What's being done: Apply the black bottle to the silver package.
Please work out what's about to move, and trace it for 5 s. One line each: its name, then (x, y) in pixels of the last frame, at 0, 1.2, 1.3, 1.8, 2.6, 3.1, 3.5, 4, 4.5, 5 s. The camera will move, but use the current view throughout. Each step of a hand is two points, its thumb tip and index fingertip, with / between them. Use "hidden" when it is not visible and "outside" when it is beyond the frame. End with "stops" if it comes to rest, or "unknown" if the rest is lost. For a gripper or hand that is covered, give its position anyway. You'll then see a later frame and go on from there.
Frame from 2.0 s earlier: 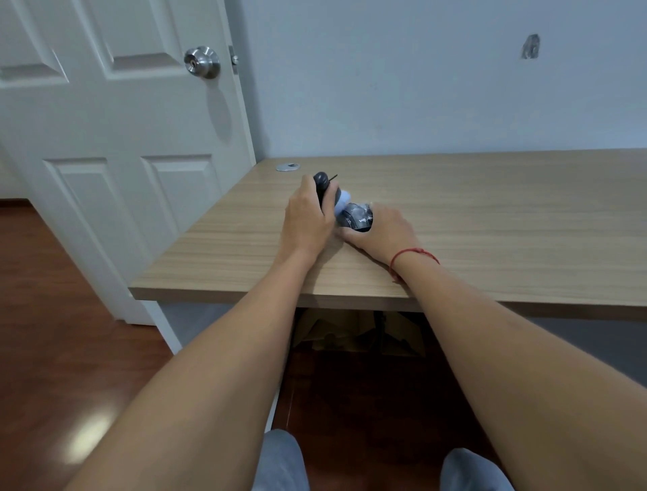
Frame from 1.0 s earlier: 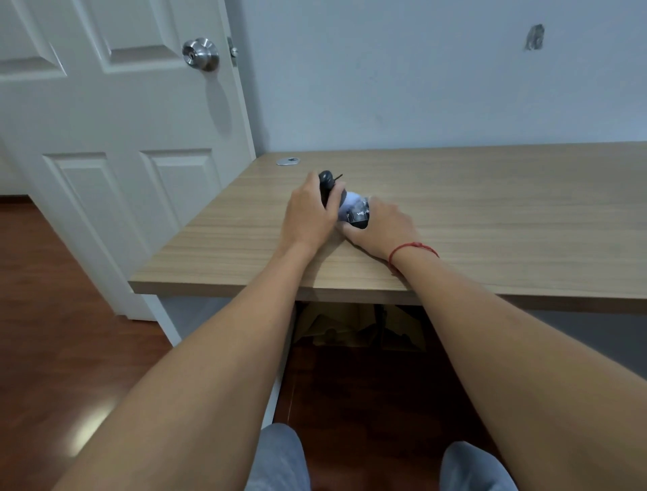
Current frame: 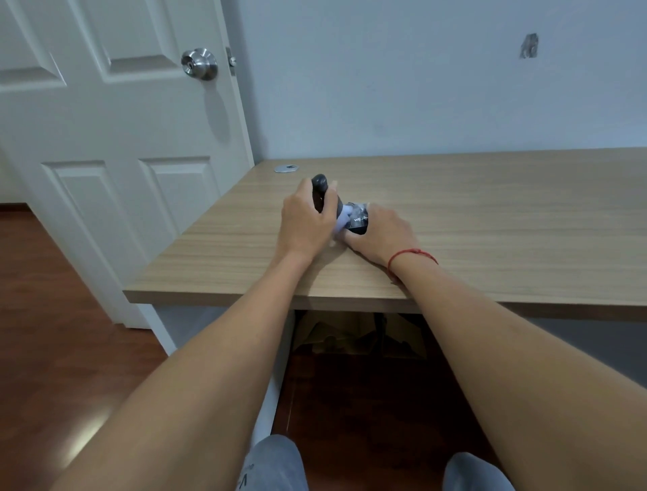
black brush with white bristles: (331, 206) (327, 206) (329, 207) (332, 206) (330, 196) (330, 197) (333, 196) (319, 202) (310, 204) (322, 197)
left hand: (331, 184)/(320, 203) (335, 193)/(322, 207) (335, 186)/(322, 206) (337, 187)/(323, 205) (333, 179)/(318, 197) (332, 185)/(317, 196) (336, 183)/(321, 194) (325, 189)/(310, 199) (310, 186)/(301, 203) (323, 183)/(311, 194)
right hand: (338, 227)/(360, 225) (358, 203)/(361, 221) (358, 203)/(360, 221) (357, 204)/(359, 222) (336, 228)/(354, 231) (324, 233)/(350, 225) (334, 233)/(358, 219) (339, 229)/(358, 213) (360, 225)/(382, 188) (339, 207)/(379, 208)

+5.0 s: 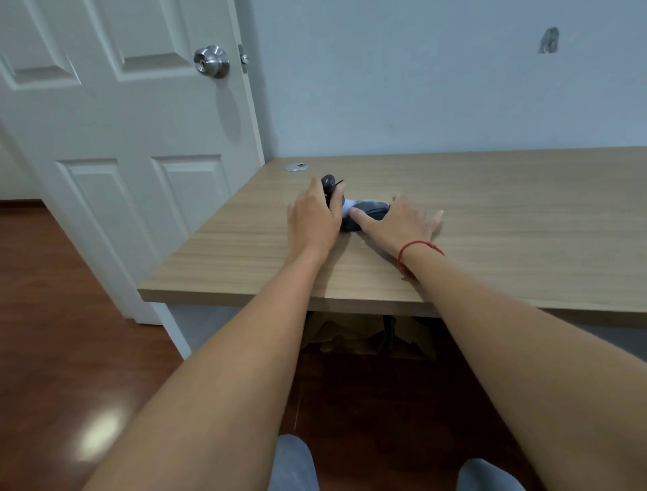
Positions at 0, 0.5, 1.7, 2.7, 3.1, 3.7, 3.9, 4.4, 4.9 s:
right hand: (353, 207)/(393, 208) (360, 208)/(387, 211) (362, 210)/(379, 216) (353, 210)/(375, 219) (342, 221)/(366, 222) (345, 223)/(355, 219) (346, 222)/(355, 219) (342, 232)/(358, 224) (346, 233)/(366, 229)

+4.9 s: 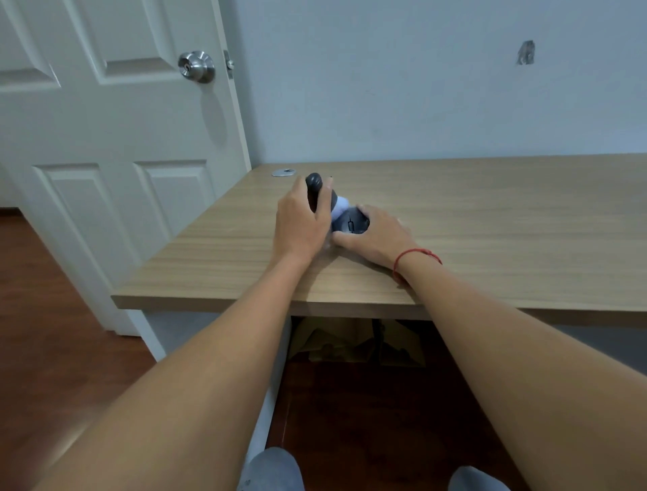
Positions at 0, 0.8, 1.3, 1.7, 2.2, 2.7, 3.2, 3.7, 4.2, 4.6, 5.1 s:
black brush with white bristles: (326, 196) (318, 212) (317, 218) (313, 210) (321, 196) (338, 200) (321, 201) (315, 209) (316, 199) (321, 201) (311, 207)
left hand: (326, 180)/(316, 200) (310, 188)/(307, 210) (318, 196)/(310, 222) (318, 187)/(307, 213) (325, 178)/(311, 200) (341, 184)/(325, 200) (325, 180)/(312, 199) (317, 190)/(307, 208) (317, 180)/(307, 197) (324, 182)/(310, 202) (316, 192)/(304, 211)
right hand: (331, 236)/(352, 232) (331, 234)/(350, 226) (345, 223)/(350, 227) (344, 217)/(348, 220) (330, 234)/(350, 228) (329, 234)/(348, 226) (334, 235)/(353, 217) (336, 235)/(355, 212) (336, 235)/(350, 220) (343, 231)/(352, 213) (355, 235)/(351, 212)

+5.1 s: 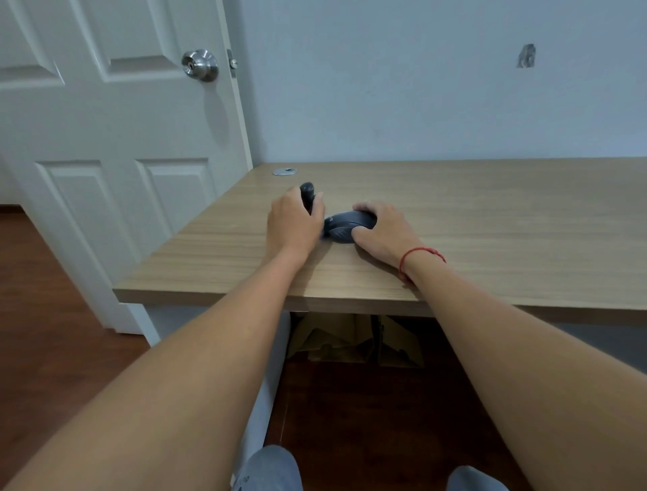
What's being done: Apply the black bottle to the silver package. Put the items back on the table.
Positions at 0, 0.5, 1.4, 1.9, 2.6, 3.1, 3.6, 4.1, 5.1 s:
black brush with white bristles: (312, 205) (316, 198) (333, 192) (347, 190) (346, 193) (344, 197) (354, 198) (348, 208) (354, 201)
dark gray computer mouse: (350, 226) (355, 221) (358, 219) (357, 220) (357, 228) (356, 230) (356, 232) (363, 231) (357, 231)
left hand: (318, 189)/(305, 209) (319, 178)/(308, 200) (335, 174)/(323, 198) (354, 178)/(336, 190) (364, 185)/(352, 186) (360, 189)/(354, 184) (373, 189)/(367, 183) (368, 202)/(362, 200) (370, 192)/(363, 187)
right hand: (356, 233)/(352, 210) (357, 208)/(375, 195) (332, 226)/(353, 214) (336, 228)/(354, 215) (339, 229)/(376, 188) (341, 231)/(373, 193) (338, 235)/(366, 194) (340, 239)/(366, 199) (329, 240)/(366, 195)

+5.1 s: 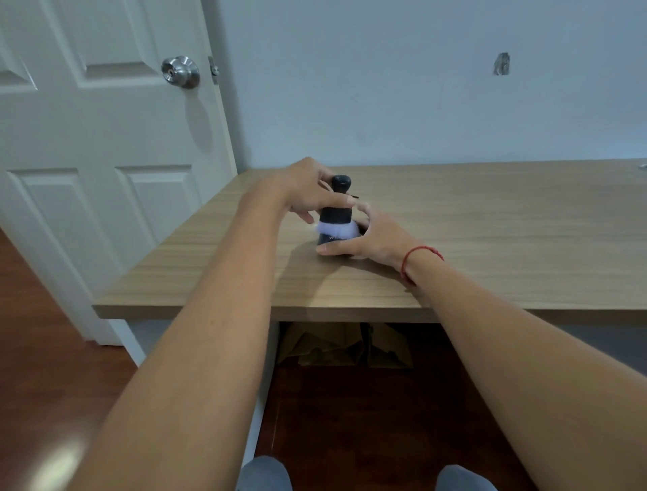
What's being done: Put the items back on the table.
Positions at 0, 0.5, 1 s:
black brush with white bristles: (338, 210) (312, 218) (316, 221)
dark gray computer mouse: (342, 239) (347, 227) (355, 218)
left hand: (354, 201)/(347, 196) (320, 225)/(318, 214) (336, 236)/(324, 217)
right hand: (314, 250)/(350, 203) (329, 240)/(349, 219) (337, 229)/(359, 220)

